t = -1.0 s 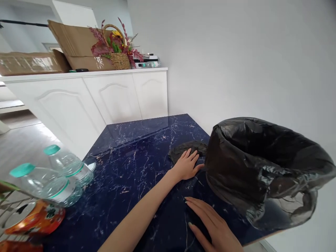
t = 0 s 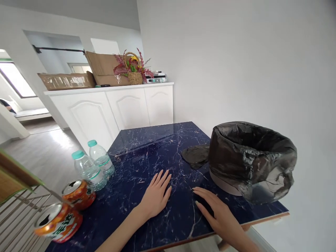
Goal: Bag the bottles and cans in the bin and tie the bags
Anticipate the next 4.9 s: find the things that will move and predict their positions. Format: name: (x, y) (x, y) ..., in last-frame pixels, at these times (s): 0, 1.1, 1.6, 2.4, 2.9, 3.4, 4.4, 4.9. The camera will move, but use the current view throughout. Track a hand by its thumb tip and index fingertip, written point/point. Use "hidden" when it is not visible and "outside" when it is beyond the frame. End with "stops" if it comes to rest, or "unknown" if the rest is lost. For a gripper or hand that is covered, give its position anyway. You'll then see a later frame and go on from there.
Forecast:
pink waste bin with gray rim: (242, 170) (242, 170) (242, 170) (242, 170) (229, 175) (214, 181) (162, 207) (162, 207)
translucent black bin liner bag: (252, 158) (252, 158) (252, 158) (252, 158) (234, 165) (215, 173) (161, 191) (161, 191)
clear water bottle with teal cap: (102, 159) (102, 159) (102, 159) (102, 159) (102, 159) (102, 159) (102, 159) (106, 148)
left hand: (171, 189)/(173, 174) (132, 220)/(135, 199) (128, 221)/(135, 202) (91, 247)/outside (105, 231)/(109, 239) (107, 232)/(109, 243) (92, 150)/(85, 142) (101, 135)/(99, 129)
right hand: (198, 204)/(192, 192) (177, 207)/(173, 191) unknown

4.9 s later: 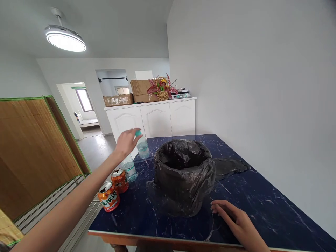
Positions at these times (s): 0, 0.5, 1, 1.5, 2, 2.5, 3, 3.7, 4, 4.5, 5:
clear water bottle with teal cap: (142, 145) (169, 146) (172, 158) (166, 163) hidden hidden hidden hidden hidden hidden hidden
clear water bottle with teal cap: (129, 169) (129, 169) (129, 169) (129, 169) (129, 169) (129, 169) (129, 169) (134, 132) (177, 150) (176, 171) hidden
left hand: (142, 134)/(140, 130) (169, 132)/(165, 124) (177, 160)/(176, 156) (164, 156)/(161, 138) (157, 173)/(159, 180) (159, 188)/(151, 196) (127, 152)/(124, 147) (124, 125)/(123, 116) (172, 137)/(173, 126) (170, 149)/(174, 148) (125, 174)/(120, 169)
right hand: (217, 206)/(211, 205) (216, 205)/(211, 204) (216, 206)/(210, 204) (217, 202)/(211, 195) (214, 170)/(213, 163) (218, 185)/(218, 183) (220, 191)/(220, 189) (217, 199)/(217, 194) (217, 199)/(217, 194) (217, 199)/(215, 195) (217, 201)/(215, 197)

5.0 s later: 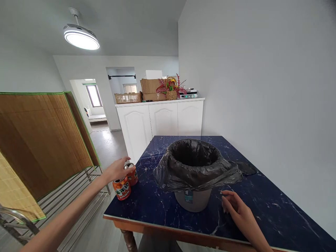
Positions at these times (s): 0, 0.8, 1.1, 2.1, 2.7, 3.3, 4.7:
translucent black bin liner bag: (195, 169) (195, 169) (195, 169) (195, 169) (195, 169) (194, 171) (193, 142)
orange soda can: (131, 174) (172, 137) (185, 156) (192, 159) hidden hidden hidden
orange soda can: (122, 188) (122, 188) (122, 188) (135, 149) (196, 159) (196, 159) hidden
left hand: (137, 166)/(132, 162) (169, 140)/(164, 126) (187, 153)/(184, 136) (135, 150)/(129, 142) (168, 143)/(166, 134) (150, 163)/(159, 170) (171, 112)/(167, 114)
right hand: (223, 197)/(221, 195) (224, 198)/(221, 195) (223, 198)/(222, 196) (224, 199)/(222, 196) (223, 197)/(220, 195) (237, 171)/(225, 180) (221, 122)/(223, 119)

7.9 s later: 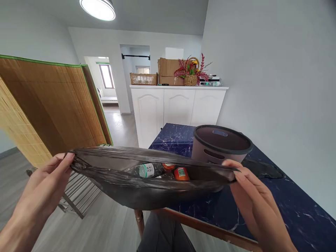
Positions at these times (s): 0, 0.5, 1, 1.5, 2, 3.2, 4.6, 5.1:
translucent black bin liner bag: (154, 172) (155, 186) (149, 196) (152, 198) (160, 186) (168, 190) (167, 198) (166, 197)

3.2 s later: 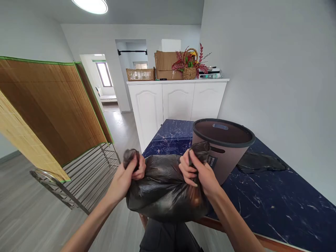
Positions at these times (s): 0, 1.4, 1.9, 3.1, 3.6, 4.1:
translucent black bin liner bag: (165, 188) (166, 194) (165, 194) (164, 198) (164, 193) (165, 188)
left hand: (142, 155)/(140, 169) (158, 175)/(163, 174) (154, 153)/(155, 165) (170, 185)/(180, 167) (157, 178)/(158, 162) (155, 170)/(157, 177)
right hand: (187, 151)/(187, 166) (171, 176)/(165, 173) (169, 152)/(170, 161) unknown

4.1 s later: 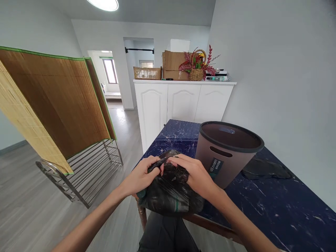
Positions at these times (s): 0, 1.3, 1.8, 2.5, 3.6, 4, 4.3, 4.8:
flat folded black trash bag: (266, 169) (266, 169) (266, 169) (266, 169) (266, 169) (266, 169) (266, 169) (259, 153)
translucent black bin liner bag: (170, 186) (166, 187) (166, 179) (161, 191) (314, 195) (325, 199) stops
left hand: (161, 168)/(162, 175) (173, 150)/(172, 154) (155, 147)/(154, 152) (141, 142)/(148, 148) (160, 157)/(159, 164) (162, 158)/(159, 165) stops
right hand: (174, 167)/(161, 162) (181, 165)/(166, 165) (198, 189)/(180, 186) (170, 179)/(168, 182) outside/(334, 192) (298, 206)/(288, 194) (241, 185)/(238, 177) (223, 157)/(226, 151)

